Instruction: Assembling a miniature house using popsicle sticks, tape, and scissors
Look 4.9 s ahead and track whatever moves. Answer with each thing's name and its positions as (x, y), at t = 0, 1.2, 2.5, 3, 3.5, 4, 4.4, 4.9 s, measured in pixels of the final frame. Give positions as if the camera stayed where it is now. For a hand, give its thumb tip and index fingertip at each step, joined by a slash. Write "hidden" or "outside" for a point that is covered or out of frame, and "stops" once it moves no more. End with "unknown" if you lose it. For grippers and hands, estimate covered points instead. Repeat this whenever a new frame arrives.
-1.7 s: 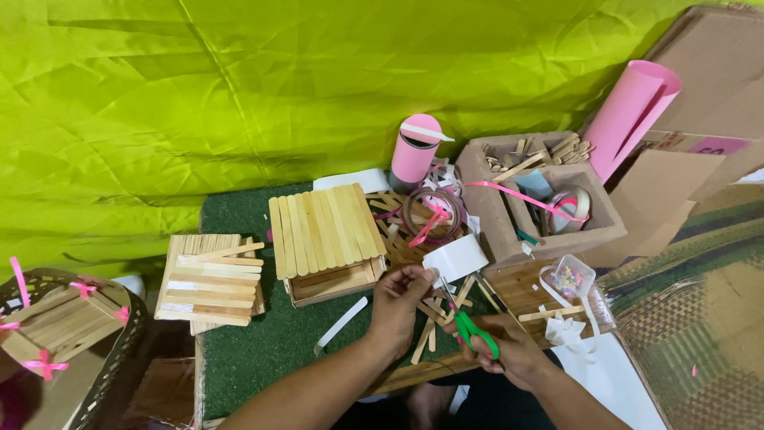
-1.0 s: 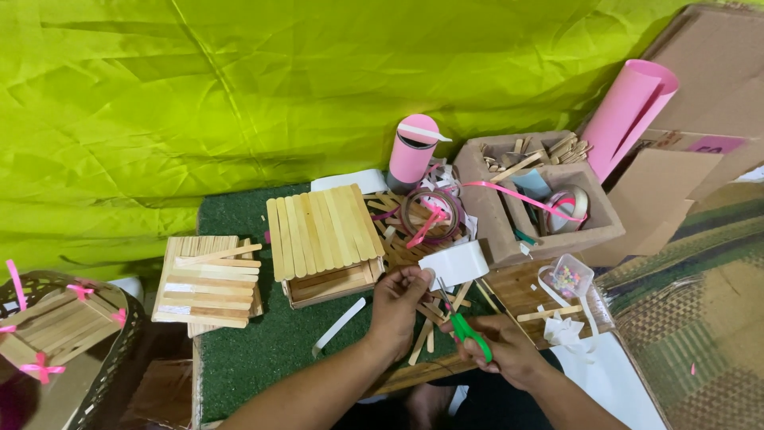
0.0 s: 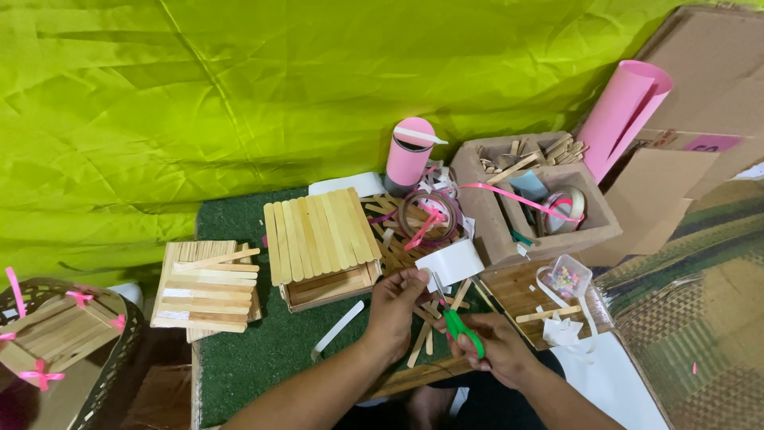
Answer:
right hand: (458, 336)/(440, 327) (454, 343)/(439, 331) (463, 327)/(438, 331) (467, 328)/(436, 319) (484, 324)/(436, 327) (461, 334)/(435, 319) (479, 327)/(432, 323) (468, 327)/(431, 315)

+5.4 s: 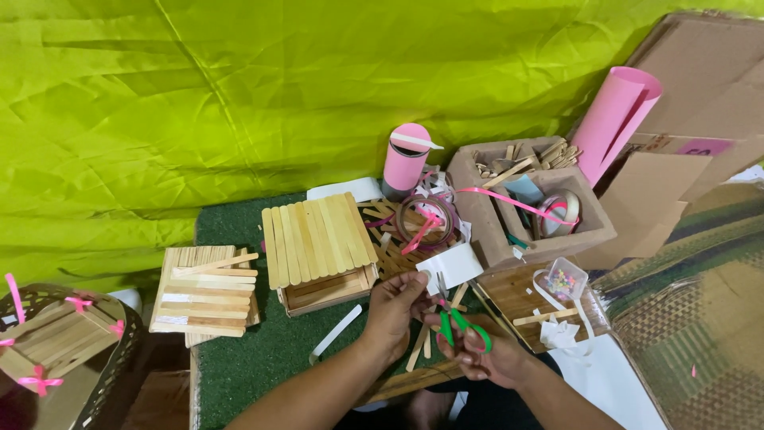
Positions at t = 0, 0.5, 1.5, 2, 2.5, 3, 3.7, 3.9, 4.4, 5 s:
right hand: (469, 327)/(429, 319) (466, 325)/(429, 317) (477, 316)/(430, 318) (461, 322)/(431, 314) (451, 332)/(430, 318) (445, 338)/(435, 328) (465, 321)/(442, 321) (468, 321)/(437, 328) (466, 330)/(438, 323) (458, 333)/(429, 324)

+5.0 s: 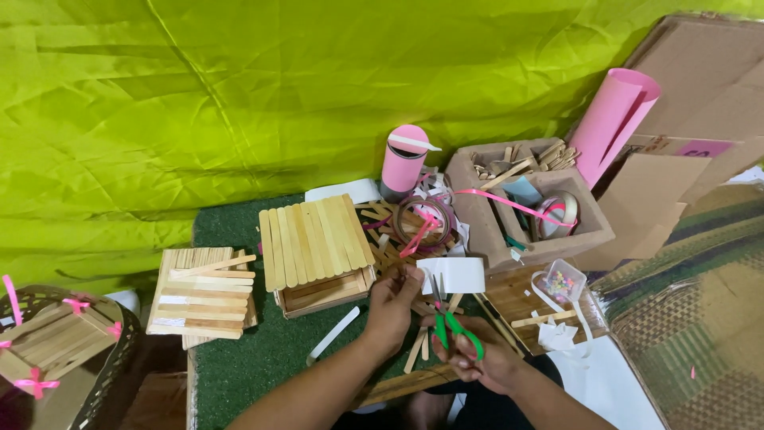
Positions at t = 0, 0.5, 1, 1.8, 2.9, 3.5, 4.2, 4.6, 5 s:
wide roll of white tape: (454, 275) (462, 281) stops
right hand: (456, 333)/(427, 324) (454, 328)/(425, 320) (454, 330)/(426, 324) (440, 326)/(425, 316) (463, 315)/(431, 318) (448, 332)/(434, 330) (484, 319)/(427, 325) (463, 314)/(433, 323) (481, 318)/(426, 328)

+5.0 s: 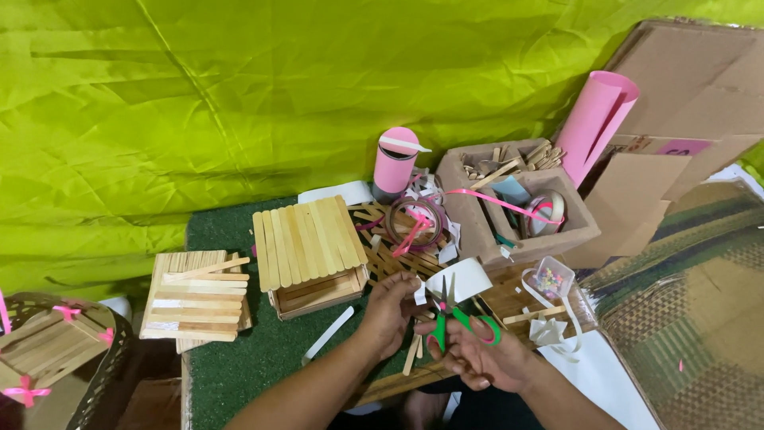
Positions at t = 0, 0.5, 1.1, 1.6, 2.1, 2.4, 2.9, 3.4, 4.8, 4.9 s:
green-handled scissors: (451, 313) (451, 312) (477, 282) (429, 222) (431, 237) stops
wide roll of white tape: (460, 281) (460, 281) (453, 284) (453, 284) (453, 284) (453, 286) (455, 261) (418, 249) (409, 265) (409, 265)
small strip of white tape: (420, 293) (420, 290) (418, 290) (418, 292) (418, 293) (422, 294) (423, 294) (419, 290) (420, 329) (423, 329)
left hand: (414, 283)/(418, 281) (413, 281)/(416, 278) (411, 283)/(414, 277) (416, 289)/(414, 287) (416, 289)/(413, 287) (420, 290)/(420, 292) (420, 293)/(422, 295) (422, 306)/(414, 299) (416, 332)/(416, 329) (415, 329)/(418, 326)
right hand: (473, 317)/(420, 329) (476, 313)/(421, 324) (477, 309)/(485, 285) (449, 228)/(448, 224) (458, 243)/(434, 236) (447, 284)/(450, 277) (450, 253)/(451, 250) (422, 249)/(425, 242) (425, 327)/(435, 328) (429, 326)/(436, 331)

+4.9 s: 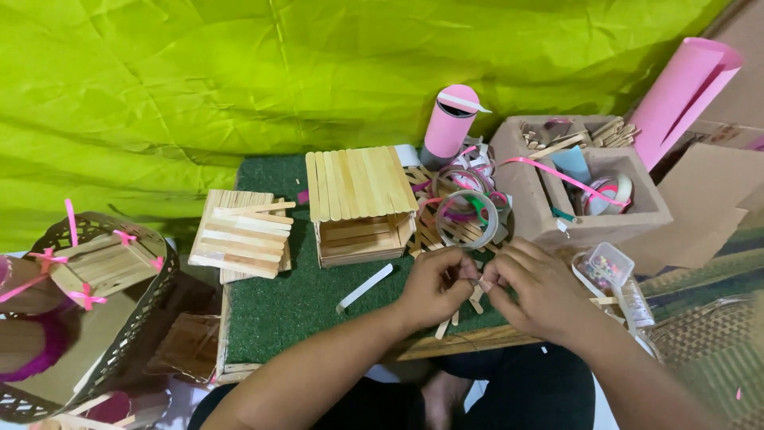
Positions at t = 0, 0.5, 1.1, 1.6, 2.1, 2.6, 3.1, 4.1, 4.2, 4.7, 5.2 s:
small strip of white tape: (477, 283) (505, 275) (504, 264) (538, 249) (448, 279) (442, 284) (413, 254) hidden hidden hidden hidden
popsicle stick house: (361, 204) (361, 204) (361, 204) (361, 204) (363, 201) (375, 199) stops
left hand: (467, 284)/(471, 281) (478, 290)/(486, 279) (489, 265)/(485, 268) (513, 313)/(514, 298) (407, 267)/(385, 229) (406, 248)/(388, 223) (405, 247)/(387, 222) (378, 245)/(376, 239) (377, 246)/(375, 242) (383, 240)/(380, 240) (379, 236)/(378, 242)
right hand: (486, 279)/(494, 285) (530, 285)/(531, 294) (524, 266)/(526, 271) (551, 278)/(556, 268) (458, 324)/(461, 300) (451, 331)/(452, 303) (418, 318)/(418, 274) (404, 292)/(398, 237) (403, 291)/(400, 236) (384, 284)/(392, 231) (385, 286)/(401, 227)

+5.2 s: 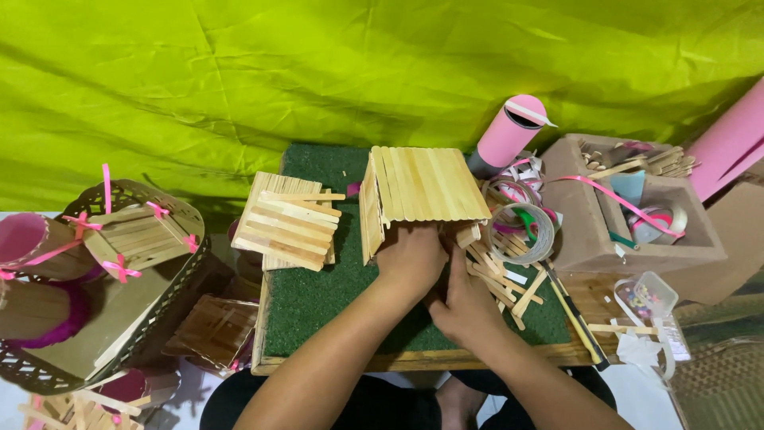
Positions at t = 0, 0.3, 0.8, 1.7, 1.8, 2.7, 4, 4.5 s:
left hand: (433, 242)/(428, 248) (432, 237)/(428, 248) (435, 245)/(428, 250) (438, 241)/(431, 243) (435, 241)/(429, 244) (440, 237)/(432, 239) (443, 235)/(434, 224) (441, 228)/(428, 219)
right hand: (432, 295)/(451, 235) (433, 296)/(449, 240) (439, 299)/(454, 244) (439, 299)/(455, 241) (438, 297)/(455, 242) (433, 297)/(455, 242) (434, 295)/(460, 238) (479, 285)/(490, 259)

